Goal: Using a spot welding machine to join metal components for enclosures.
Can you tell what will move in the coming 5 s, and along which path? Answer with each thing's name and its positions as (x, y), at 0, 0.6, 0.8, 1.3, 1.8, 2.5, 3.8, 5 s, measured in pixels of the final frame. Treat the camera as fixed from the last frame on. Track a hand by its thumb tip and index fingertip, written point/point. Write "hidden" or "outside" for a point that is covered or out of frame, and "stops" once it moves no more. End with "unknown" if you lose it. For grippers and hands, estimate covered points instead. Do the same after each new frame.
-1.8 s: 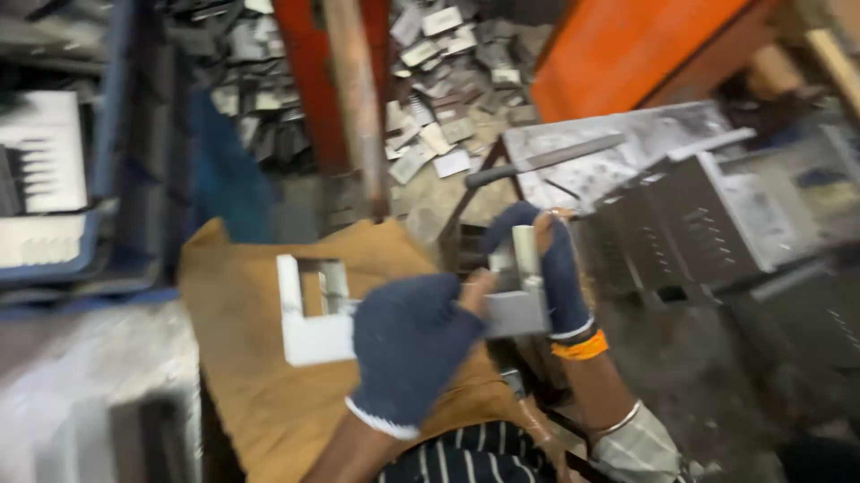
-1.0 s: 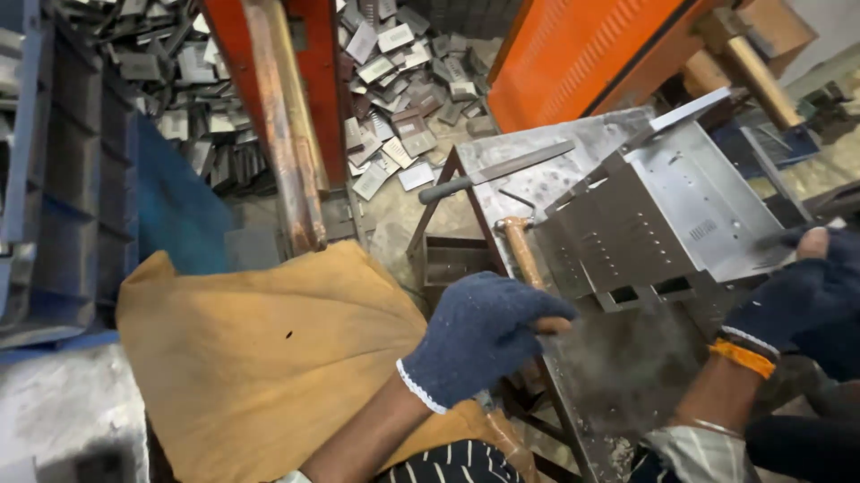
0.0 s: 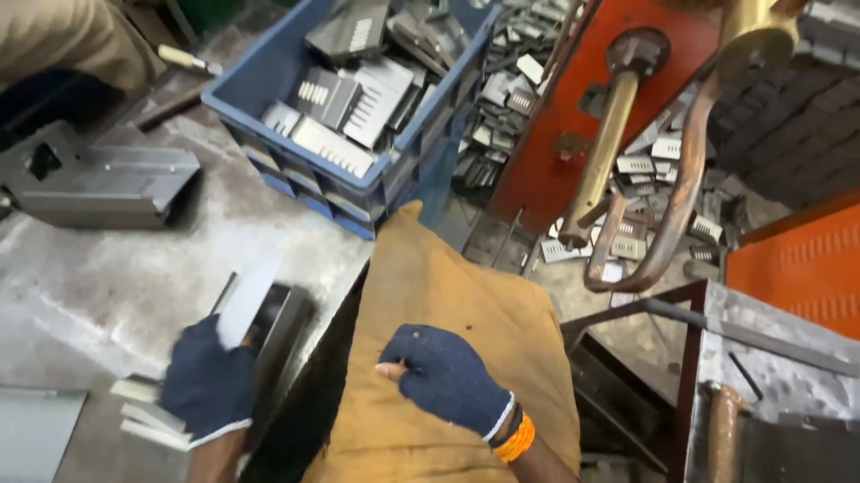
perforated sheet-metal enclosure chassis: (239, 325) (441, 246) (477, 260) (479, 257) (478, 255) outside (704, 292) (742, 229)
small louvered metal side panel: (327, 97) (327, 97) (350, 102) (348, 155) (346, 213) (484, 278) (547, 289) (589, 230)
left hand: (250, 339)/(219, 323) (342, 176)/(331, 154) (376, 131)/(357, 80) (331, 89)/(321, 62) (338, 236)/(343, 218) (491, 269)/(526, 262) (553, 297)/(557, 281) (595, 323)/(567, 197)
right hand: (382, 371)/(388, 365) (456, 320)/(483, 305) (496, 335)/(520, 320) (500, 339)/(524, 319) (483, 332)/(520, 344) (812, 374)/(814, 347) (643, 354)/(654, 331) (676, 290)/(668, 266)

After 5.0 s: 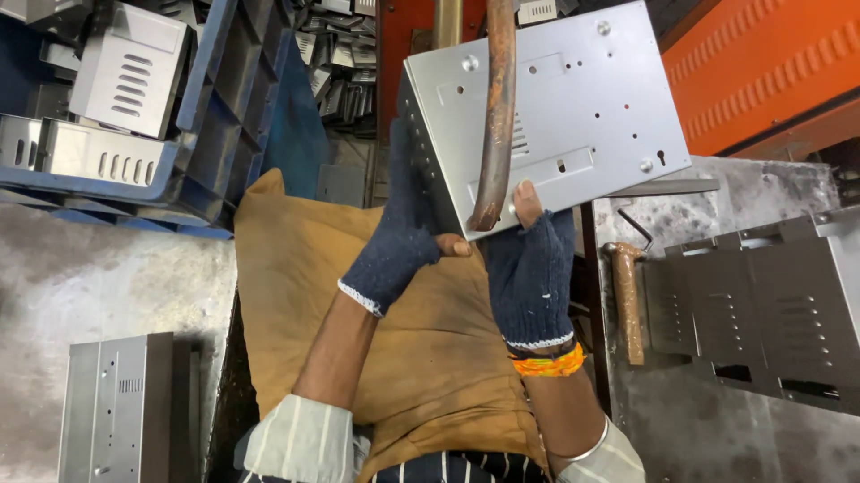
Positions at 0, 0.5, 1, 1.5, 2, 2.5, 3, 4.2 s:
perforated sheet-metal enclosure chassis: (544, 121) (553, 123) (550, 138) (528, 135) (524, 113) (531, 154) (543, 139) (538, 101)
small louvered metal side panel: (430, 154) (435, 154) (433, 175) (431, 210) (424, 185) (461, 247) (496, 248) hidden
left hand: (468, 256)/(397, 122) (465, 248)/(418, 103) (398, 196)/(419, 126) (399, 133)/(403, 105) (395, 99)/(403, 77) (404, 182)/(418, 140) (436, 205)/(453, 189) (487, 221)/(476, 172)
right hand: (530, 193)/(521, 164) (527, 201)/(520, 197) (534, 214)/(534, 181) (524, 213)/(535, 162) (513, 182)/(525, 139) (560, 217)/(552, 171) (568, 179)/(566, 152) (594, 125)/(575, 107)

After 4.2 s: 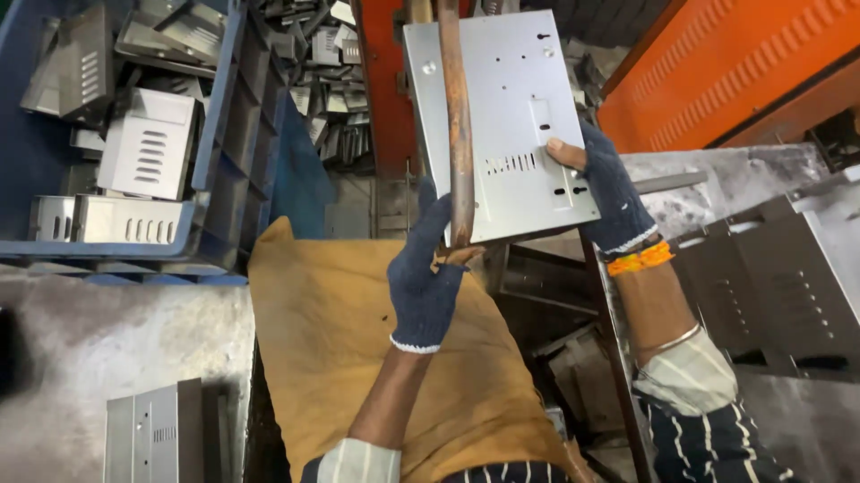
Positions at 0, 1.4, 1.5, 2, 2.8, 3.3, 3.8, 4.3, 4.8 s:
perforated sheet-metal enclosure chassis: (500, 129) (422, 154) (425, 147) (476, 240) (545, 209) (537, 194) (424, 322) (362, 209) (358, 199)
small louvered metal side panel: hidden hidden hidden (448, 279) (443, 220) (438, 211) (368, 173) (279, 126) (286, 105)
left hand: (468, 243)/(450, 199) (357, 257)/(351, 237) (359, 253)/(354, 235) (424, 229)/(389, 202) (458, 257)/(429, 153) (453, 230)/(429, 151) (329, 332)/(334, 303) (424, 183)/(391, 200) (411, 193)/(387, 194)
right hand: (554, 144)/(538, 129) (491, 171)/(484, 139) (492, 175)/(487, 140) (530, 207)/(553, 170) (500, 187)/(521, 214) (498, 179)/(518, 198) (522, 282)/(527, 306) (473, 257)/(495, 178) (460, 258)/(484, 185)

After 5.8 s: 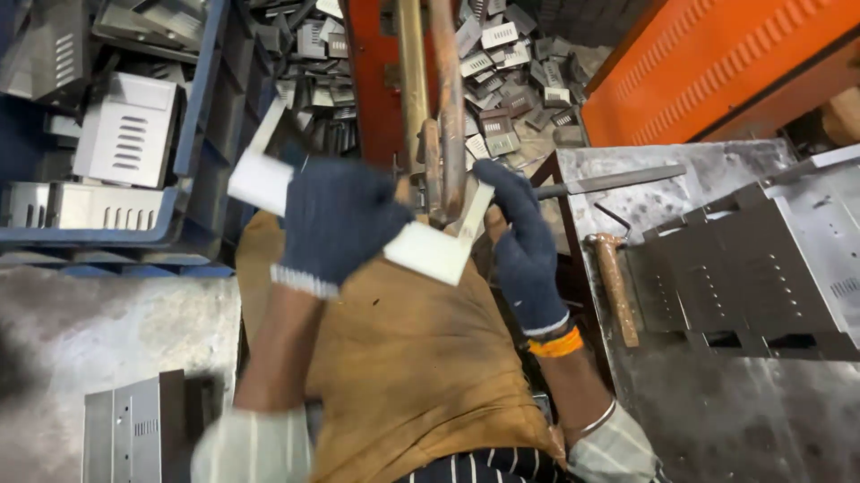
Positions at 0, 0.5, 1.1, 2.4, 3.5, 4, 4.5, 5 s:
perforated sheet-metal enclosure chassis: (356, 217) (796, 285) outside hidden hidden hidden hidden hidden
perforated sheet-metal enclosure chassis: (134, 429) hidden hidden (92, 368) (532, 150) (465, 192) (474, 217) (453, 181)
small louvered metal side panel: (128, 131) (128, 131) (128, 131) (128, 131) (262, 252) (318, 234) (396, 267) (379, 219)
left hand: (412, 200)/(387, 209) (741, 423)/(786, 389) (604, 324)/(616, 310) (89, 367)/(55, 318) (279, 269)/(309, 262) (305, 244)/(354, 226) (366, 253)/(398, 265) (385, 234)/(360, 198)
right hand: (491, 207)/(483, 168) outside (859, 236)/outside (235, 359)/(227, 328) (471, 386)/(475, 345) (489, 233)/(486, 201) (467, 279)/(486, 240) (463, 239)/(467, 203)

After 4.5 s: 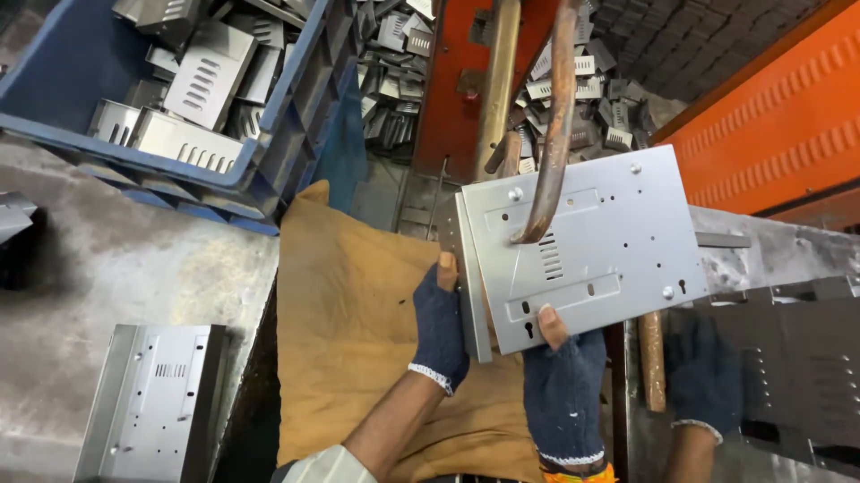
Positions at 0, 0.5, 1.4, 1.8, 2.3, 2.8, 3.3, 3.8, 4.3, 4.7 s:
perforated sheet-metal enclosure chassis: (580, 250) (577, 210) (594, 157) (596, 167) (571, 186) (599, 170) (610, 168) (596, 149) (580, 145) (534, 149)
small louvered metal side panel: (465, 275) (469, 224) (485, 168) (481, 182) (526, 272) (547, 272) hidden hidden hidden hidden
left hand: (440, 254)/(466, 273) (478, 243)/(448, 198) (512, 263)/(464, 137) (453, 229)/(473, 144) (471, 217)/(493, 181) (492, 228)/(509, 211) (500, 238)/(515, 224) (529, 260)/(522, 203) (480, 250)/(470, 191) (444, 246)/(438, 196)
right hand: (549, 310)/(570, 273) (560, 268)/(565, 231) (568, 219)/(555, 202) (564, 225)/(561, 207) (634, 224)/(603, 204) (631, 217)/(627, 184) (634, 217)/(639, 181) (646, 181)/(623, 156) (626, 179)/(606, 148) (590, 183)/(584, 148)

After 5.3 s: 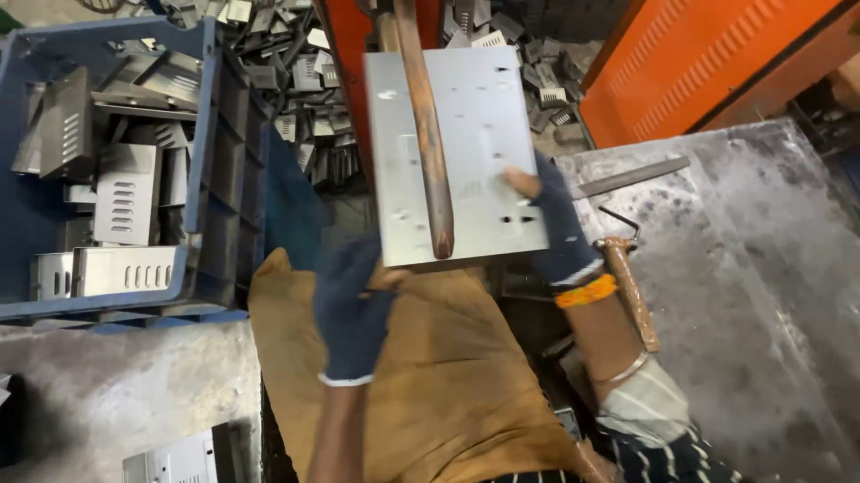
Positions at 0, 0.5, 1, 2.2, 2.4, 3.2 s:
perforated sheet-metal enclosure chassis: (454, 156) (490, 158) (435, 261) (501, 203) (505, 201) (330, 244)
small louvered metal side panel: hidden hidden (416, 292) (404, 231) (404, 233) (242, 167)
left hand: (400, 269)/(381, 236) (447, 274)/(424, 237) (375, 246)/(340, 223) (417, 250)/(398, 187) (379, 229)/(389, 181) (401, 229)/(375, 240)
right hand: (508, 174)/(489, 144) (538, 167)/(526, 165) (479, 226)/(493, 180) (448, 205)/(471, 216) (450, 207)/(476, 219) (458, 264)/(461, 203)

